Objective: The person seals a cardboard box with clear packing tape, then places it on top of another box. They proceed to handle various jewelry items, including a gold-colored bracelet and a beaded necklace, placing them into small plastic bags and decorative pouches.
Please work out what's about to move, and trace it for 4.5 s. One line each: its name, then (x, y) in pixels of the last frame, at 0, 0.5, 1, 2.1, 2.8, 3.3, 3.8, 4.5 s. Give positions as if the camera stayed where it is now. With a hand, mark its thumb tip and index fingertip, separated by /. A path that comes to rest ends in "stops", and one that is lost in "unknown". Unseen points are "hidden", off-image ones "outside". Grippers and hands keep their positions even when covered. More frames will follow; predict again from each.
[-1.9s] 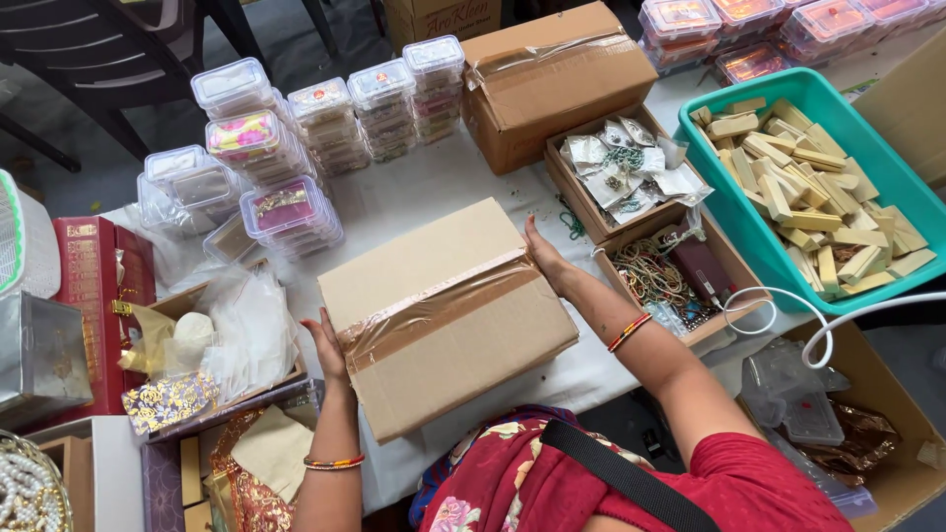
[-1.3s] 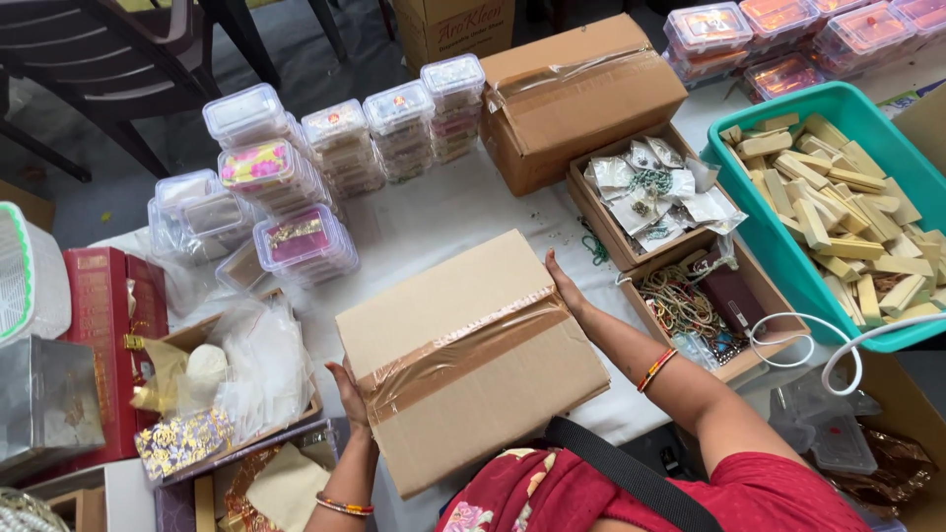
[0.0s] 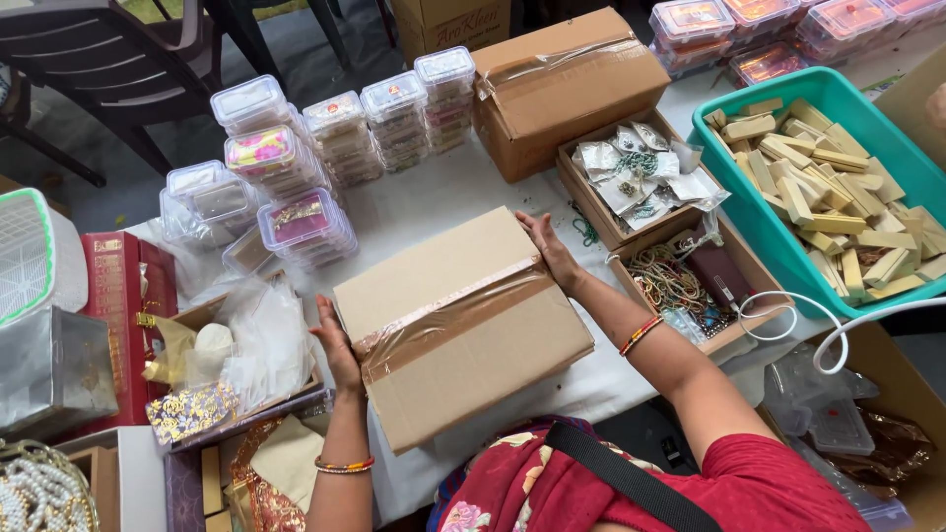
taped Dulhan cardboard box: (460, 325) (467, 332) (465, 332) (456, 317) (467, 354) (463, 341) (459, 325) (501, 221)
left hand: (309, 331)/(320, 294) (318, 339)/(327, 301) (333, 336)/(342, 319) (391, 330)/(357, 296) (342, 368)/(362, 347) (356, 359)/(357, 344) (351, 383)/(359, 360) (411, 251)/(423, 233)
right hand: (548, 214)/(513, 212) (561, 215)/(520, 217) (545, 264)/(534, 252) (518, 241)/(522, 209) (556, 249)/(525, 262) (550, 278)/(527, 281) (574, 263)/(543, 263) (673, 223)/(639, 216)

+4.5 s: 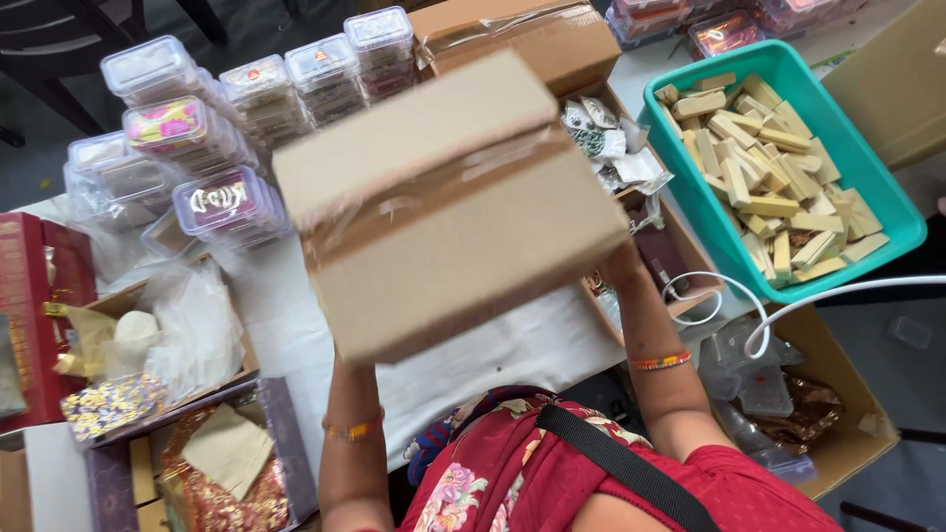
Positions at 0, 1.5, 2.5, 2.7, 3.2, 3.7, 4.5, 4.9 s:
taped Dulhan cardboard box: (451, 204) (526, 49) stops
beaded necklace: hidden hidden hidden hidden hidden hidden (615, 267) (637, 208)
left hand: (343, 248)/(357, 226) (429, 70)/(422, 72) (288, 319)/(292, 273) (368, 314)/(295, 275) (467, 330)/(434, 289) (496, 326)/(465, 288) (469, 237)/(467, 206) (366, 109)/(399, 91)
right hand: (617, 210)/(584, 201) (659, 24)/(651, 28) (602, 191)/(674, 123) (672, 172)/(681, 107) (644, 194)/(635, 194) (630, 211)/(636, 205) (600, 241)/(596, 237) (630, 208)/(627, 205)

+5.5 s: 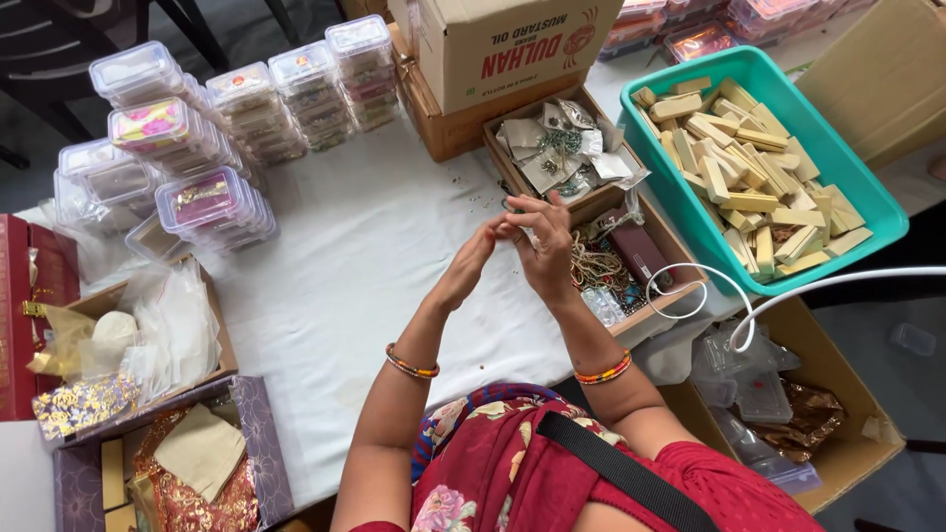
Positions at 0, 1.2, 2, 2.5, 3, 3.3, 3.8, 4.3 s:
beaded necklace: (506, 219) (433, 290) (433, 307) (434, 304) (456, 301) (419, 300) (436, 298) (435, 290)
left hand: (489, 234)/(504, 217) (359, 332)/(358, 348) (430, 298)/(429, 287) (424, 292)/(432, 284) (446, 309)/(457, 306) (407, 279)/(407, 272) (428, 296)/(438, 286) (434, 296)/(434, 286)
right hand: (505, 223)/(509, 217) (511, 238)/(512, 226) (435, 332)/(447, 324) (444, 317)/(439, 324) (452, 286)/(455, 292) (435, 320)/(439, 321) (442, 299)/(439, 298) (449, 312)/(443, 305)

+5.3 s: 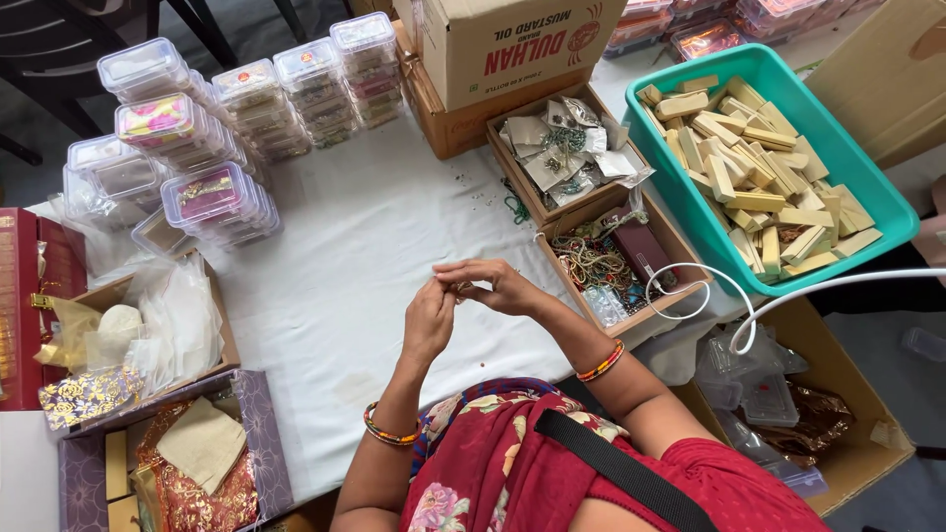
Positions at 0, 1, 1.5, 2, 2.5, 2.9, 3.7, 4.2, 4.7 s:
beaded necklace: (451, 287) (450, 303) (451, 288) (437, 294) (448, 293) (444, 290) (490, 230) (526, 214) (530, 222)
small clear plastic bag: hidden hidden hidden hidden hidden hidden (112, 346) (134, 330) (117, 336)
purple and gold patterned pouch: (92, 396) (92, 396) (92, 396) (92, 396) (92, 396) (80, 386) (82, 380) (108, 374) (108, 374)
left hand: (452, 286)/(458, 284) (438, 293)/(441, 293) (437, 280)/(438, 276) (429, 288)/(427, 283) (155, 341)/(92, 347) (157, 375)/(136, 386) (158, 348)/(117, 343) (206, 312)/(184, 314) (144, 315)/(144, 317)
right hand: (458, 292)/(440, 274) (449, 293)/(446, 286) (456, 278)/(456, 274) (438, 283)/(421, 273) (450, 285)/(438, 279) (449, 281)/(436, 275) (497, 223)/(485, 213) (534, 207)/(523, 194) (535, 215)/(526, 202)

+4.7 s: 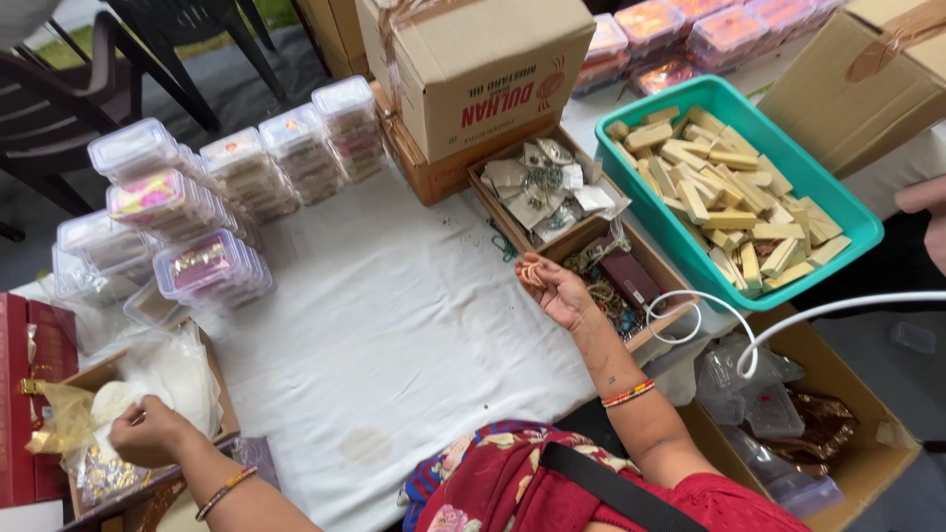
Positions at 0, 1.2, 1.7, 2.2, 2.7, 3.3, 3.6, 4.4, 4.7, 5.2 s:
beaded necklace: (532, 273) (456, 328) (446, 276) (430, 307) (432, 309) (431, 317) (426, 325) (432, 362) (409, 363) (443, 336)
small clear plastic bag: (126, 426) (446, 301) (410, 259) (404, 280) (407, 282) (419, 317) (422, 327) (420, 355) (408, 357) (442, 335)
left hand: (154, 400)/(153, 402) (447, 303)/(433, 271) (395, 279)/(375, 251) (422, 290)/(405, 291) (391, 290)/(395, 291) (415, 329)/(412, 307) (412, 338)/(412, 312) (434, 366)/(432, 348) (404, 346)/(400, 325) (335, 388)/(330, 385)
right hand: (537, 267)/(526, 254) (456, 296)/(440, 300) (449, 255)/(441, 256) (430, 271)/(410, 290) (422, 289)/(420, 293) (440, 284)/(423, 295) (431, 293)/(425, 302) (422, 340)/(408, 330) (428, 359)/(415, 356) (454, 333)/(441, 323)

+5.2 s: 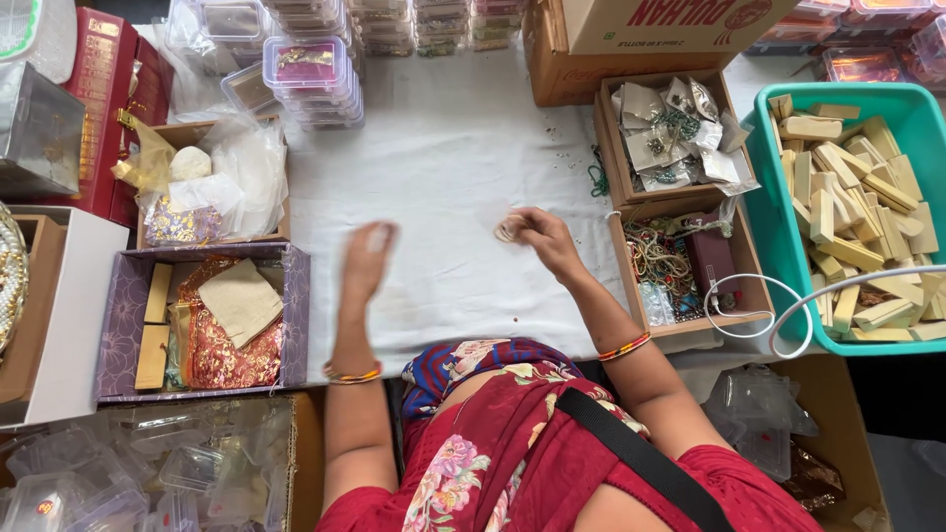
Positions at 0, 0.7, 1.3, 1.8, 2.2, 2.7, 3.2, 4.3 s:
beaded necklace: (507, 229) (527, 272) (490, 197) (504, 183) (487, 219) hidden hidden hidden
small clear plastic bag: (507, 228) (523, 267) (487, 197) (501, 184) (483, 218) (464, 202) (475, 218) (476, 256)
cream cloth pouch: (239, 301) (223, 293) (451, 149) (482, 149) (465, 192) (458, 194) (478, 188) (472, 239)
left hand: (390, 232)/(384, 228) (213, 296)/(207, 302) (442, 150)/(433, 117) (487, 179)/(482, 166) (447, 178)/(450, 174) (473, 200)/(473, 188) (469, 215)/(483, 184) (462, 242)/(481, 228)
right hand: (519, 231)/(511, 216) (532, 262)/(528, 252) (507, 159)/(483, 168) (508, 151)/(500, 154) (482, 198)/(482, 199) (486, 194)/(482, 197) (484, 209)/(482, 213) (489, 246)/(481, 239)

